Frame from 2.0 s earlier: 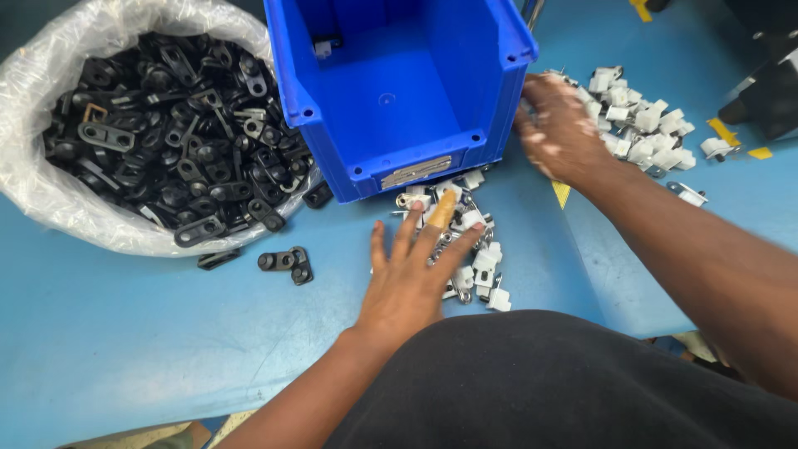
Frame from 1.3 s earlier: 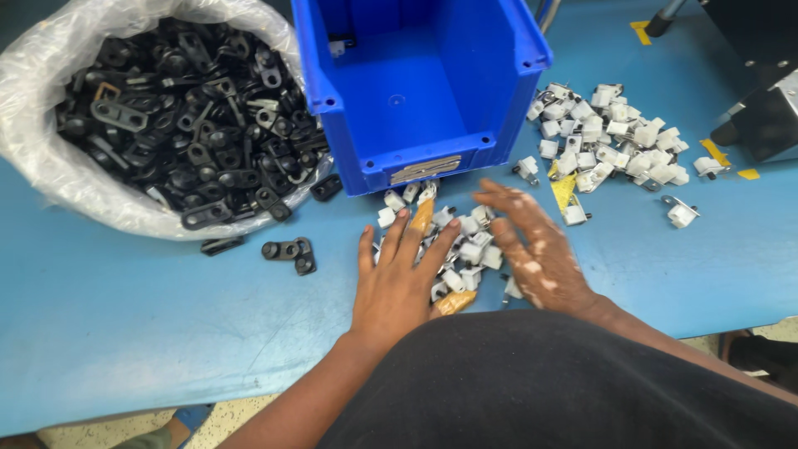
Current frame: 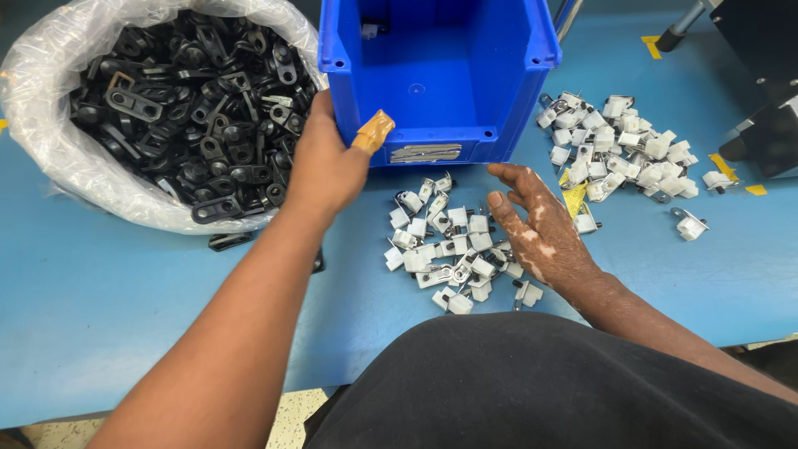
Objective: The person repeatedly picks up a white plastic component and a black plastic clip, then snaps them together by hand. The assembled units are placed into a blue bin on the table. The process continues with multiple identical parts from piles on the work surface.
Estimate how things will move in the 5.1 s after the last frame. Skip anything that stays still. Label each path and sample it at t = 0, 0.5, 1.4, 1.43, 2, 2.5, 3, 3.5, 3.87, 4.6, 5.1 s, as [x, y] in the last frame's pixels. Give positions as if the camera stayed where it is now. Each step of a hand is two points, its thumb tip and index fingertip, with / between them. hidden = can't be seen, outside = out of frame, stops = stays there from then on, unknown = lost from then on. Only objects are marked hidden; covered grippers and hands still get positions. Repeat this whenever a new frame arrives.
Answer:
pile of white plastic components: [455, 246] [455, 246] [455, 246] [450, 250] [376, 236] [361, 248] [344, 252] [354, 277] stops
black plastic clip: [291, 243] [291, 243] [291, 243] [291, 243] hidden hidden hidden hidden [306, 248] [288, 244] [424, 213]
white plastic component with metal tab: hidden hidden hidden hidden hidden hidden hidden [376, 225] [447, 223] [444, 325] [411, 196]
left hand: [377, 125]/[352, 91] [349, 123]/[339, 89] [412, 214]/[408, 159] [413, 216]/[417, 161] [320, 204]/[332, 169] [277, 261]/[293, 233] [284, 241]/[286, 203] [301, 275]/[301, 262] [281, 258]/[286, 239] [235, 287]/[237, 240] [343, 228]/[356, 199]
right hand: [491, 198]/[495, 176] [497, 130]/[521, 104] [502, 282]/[518, 214] [482, 296]/[503, 213] [392, 300]/[391, 190] [332, 190]/[350, 158] [322, 226]/[334, 198] [364, 249]/[377, 219] [435, 233]/[440, 219] [436, 341]/[435, 328] [413, 227]/[416, 184]

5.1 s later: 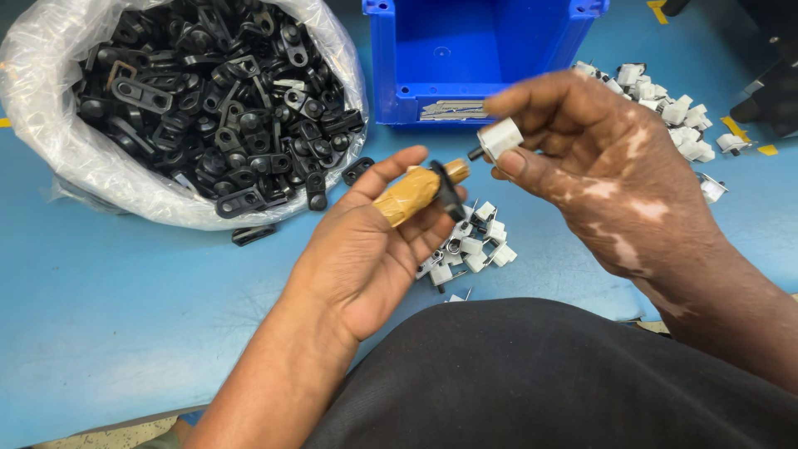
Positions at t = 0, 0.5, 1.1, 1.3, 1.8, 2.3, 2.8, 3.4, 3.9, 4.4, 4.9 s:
black plastic clip: [446, 190] [468, 167] [462, 160] [469, 160] [481, 131] [475, 167] [485, 145] [489, 116] [492, 93] [528, 79] [529, 91]
white plastic component with metal tab: [499, 138] [498, 141] [498, 147] [493, 142] [497, 95] [512, 114] [522, 111] [563, 99] [533, 113] [521, 132] [538, 118]
left hand: [418, 182]/[424, 155] [432, 162]/[463, 154] [427, 149]/[467, 161] [428, 147]/[462, 153] [467, 151]/[462, 96] [468, 136]/[470, 102] [465, 129]/[464, 108] [478, 95]/[469, 65] [452, 106]/[454, 49] [509, 89]/[498, 16] [459, 131]/[470, 59]
right hand: [504, 170]/[501, 126] [509, 162]/[508, 123] [515, 165]/[507, 127] [510, 157]/[497, 119] [496, 111]/[496, 92] [487, 152]/[528, 83] [500, 131]/[549, 72] [500, 115]/[525, 100] [496, 125]/[517, 92] [479, 156]/[546, 77] [507, 168]/[576, 93]

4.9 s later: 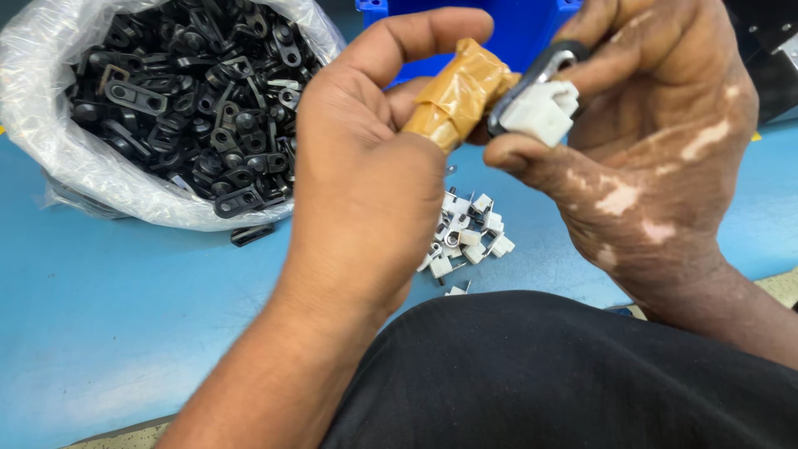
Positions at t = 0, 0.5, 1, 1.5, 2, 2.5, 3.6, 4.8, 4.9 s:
black plastic clip: [530, 85] [499, 139] [466, 2] hidden hidden hidden hidden hidden hidden
white plastic component with metal tab: [540, 112] [514, 155] hidden hidden hidden hidden hidden hidden hidden
black plastic clip: hidden hidden hidden [377, 192] [449, 164] [424, 148] [455, 151] [476, 36] [466, 46]
white plastic component with metal tab: hidden hidden hidden [453, 176] [469, 113] [461, 140] [486, 101] [532, 68] [529, 55]
left hand: [457, 128]/[466, 53] [445, 148]/[463, 131] [364, 165]/[356, 151] [354, 234]/[378, 174] [407, 158]/[422, 142] [396, 154]/[429, 147] [438, 106]/[439, 58] [449, 64]/outside [438, 85]/[432, 1]
right hand: [509, 165]/[578, 85] [490, 196]/[526, 124] [483, 99]/[491, 55] [452, 182]/[448, 165] [465, 129]/[469, 93] [475, 152]/[469, 122] [481, 142]/[510, 71] [490, 74]/[504, 36] [498, 73]/[504, 40]

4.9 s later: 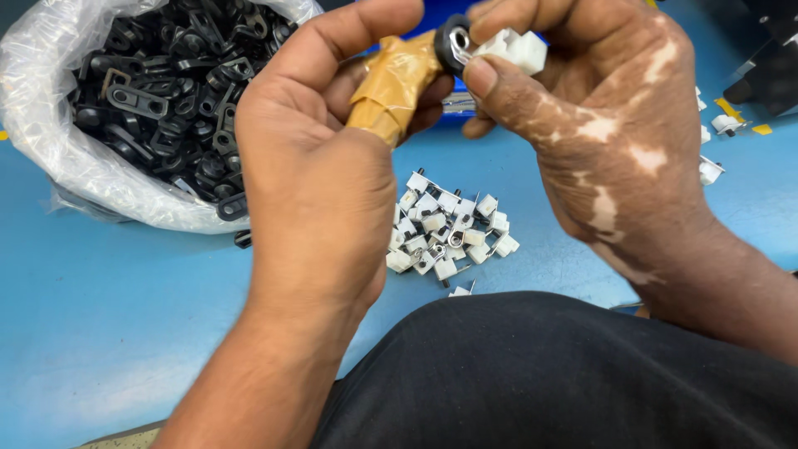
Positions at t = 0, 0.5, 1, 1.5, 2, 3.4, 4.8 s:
black plastic clip: [453, 45] [469, 74] [429, 168] [420, 93] [412, 22] stops
white plastic component with metal tab: [514, 52] [464, 119] [456, 180] [401, 27] hidden hidden hidden
black plastic clip: hidden hidden hidden [343, 264] [337, 262] [322, 207] [442, 183]
white plastic component with metal tab: hidden hidden hidden hidden hidden [419, 178] [464, 129]
left hand: [423, 84]/[414, 1] [435, 122]/[428, 48] [363, 111]/[412, 117] [338, 282]/[343, 247] [333, 292]/[355, 247] [310, 223]/[321, 198] [404, 173]/[430, 167]
right hand: [481, 72]/[487, 38] [432, 153]/[485, 79] [445, 226]/[456, 157] [463, 109]/[464, 72] [453, 82]/[446, 48] [429, 184]/[408, 175] [484, 147]/[474, 103]

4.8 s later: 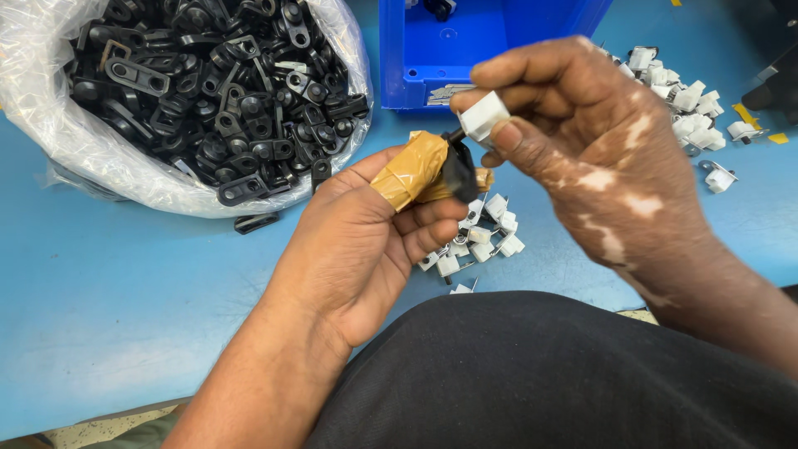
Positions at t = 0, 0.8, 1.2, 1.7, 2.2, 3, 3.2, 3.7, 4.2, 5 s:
black plastic clip: [459, 170] [429, 158] [450, 124] [470, 150] [495, 107] [459, 77] [450, 70] [506, 65] [495, 74] outside
white plastic component with metal tab: [483, 117] [461, 142] [469, 105] [507, 94] [539, 63] [494, 55] [502, 92] [506, 110] [506, 99] outside
left hand: [419, 160]/[444, 155] [399, 149]/[430, 149] [438, 159]/[445, 96] [462, 110]/[455, 69] [453, 83]/[459, 61] [416, 97]/[396, 44] [420, 93]/[415, 57] [476, 74]/[469, 16] [439, 92]/[455, 78] [377, 211]/[386, 175]
right hand: [502, 136]/[495, 91] [474, 152]/[458, 125] [468, 118]/[463, 93] [481, 136]/[513, 59] [515, 103]/[550, 66] [456, 96]/[467, 66] [447, 96]/[469, 75] [471, 146]/[528, 67] [481, 159]/[535, 69] [510, 83]/[536, 20]

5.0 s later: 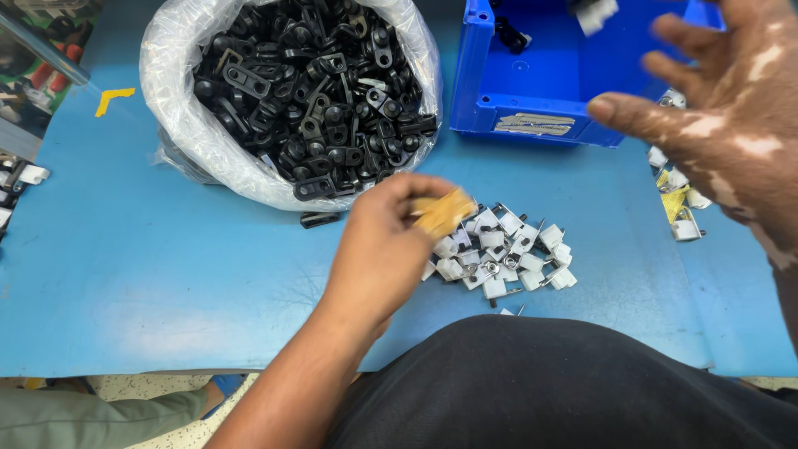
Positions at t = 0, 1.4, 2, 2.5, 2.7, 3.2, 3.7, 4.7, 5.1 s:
black plastic clip: [320, 220] [321, 234] [328, 256] [404, 258] [412, 239] [425, 240] [353, 257] [334, 252] [376, 242]
white plastic component with metal tab: hidden hidden hidden [485, 233] [507, 214] [515, 217] [463, 216] [426, 237] [464, 232]
left hand: [443, 225]/[456, 192] [327, 266]/[327, 222] [345, 265]/[334, 246] [379, 268]/[385, 236] [394, 247]/[402, 210] [398, 259]/[411, 207] [334, 273]/[338, 228] [314, 250]/[321, 227] [355, 239]/[362, 214]
right hand: [596, 122]/[627, 67] [467, 321]/[453, 289] [465, 317]/[455, 287] [497, 226]/[492, 221] [522, 202]/[509, 186] [508, 232]/[504, 201] [459, 227]/[451, 199] [422, 255]/[409, 226] [455, 251]/[443, 222]

